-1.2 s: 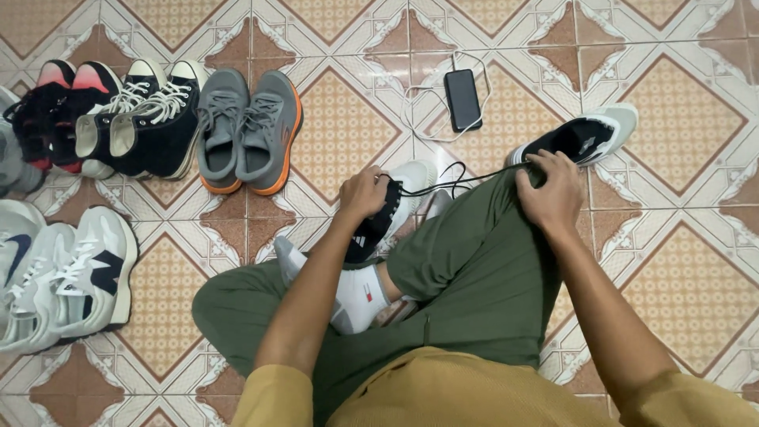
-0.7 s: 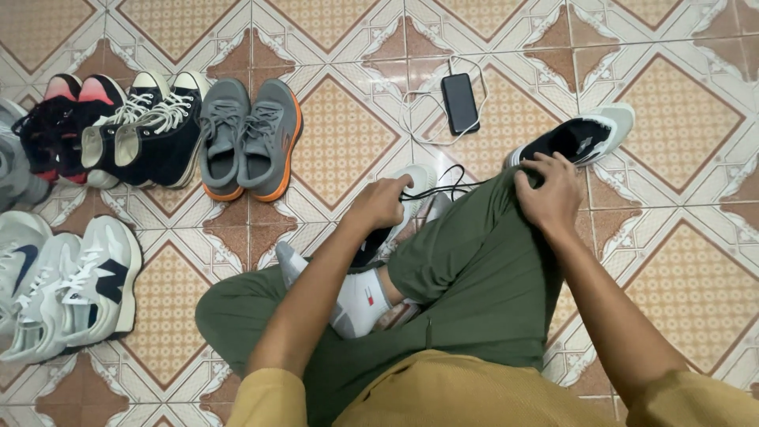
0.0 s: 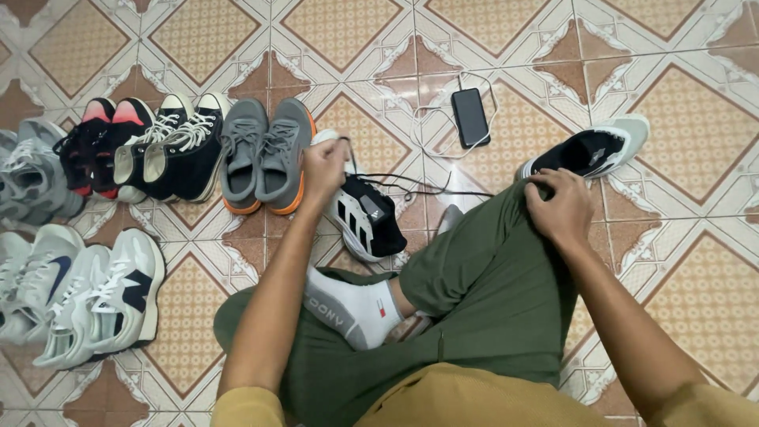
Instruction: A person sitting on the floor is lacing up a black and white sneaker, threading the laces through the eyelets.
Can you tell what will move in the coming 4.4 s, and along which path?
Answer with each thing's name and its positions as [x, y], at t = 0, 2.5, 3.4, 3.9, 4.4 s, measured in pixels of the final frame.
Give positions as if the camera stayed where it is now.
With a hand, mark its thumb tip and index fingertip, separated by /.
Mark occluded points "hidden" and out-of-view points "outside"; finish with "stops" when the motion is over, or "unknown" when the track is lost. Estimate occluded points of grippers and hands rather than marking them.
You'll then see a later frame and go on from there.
black and white sneaker with loose black lace: [358, 202] [370, 183] stops
left hand: [343, 144]/[345, 159] outside [433, 276]/[424, 285] [432, 276]/[424, 287] [433, 277]/[424, 267]

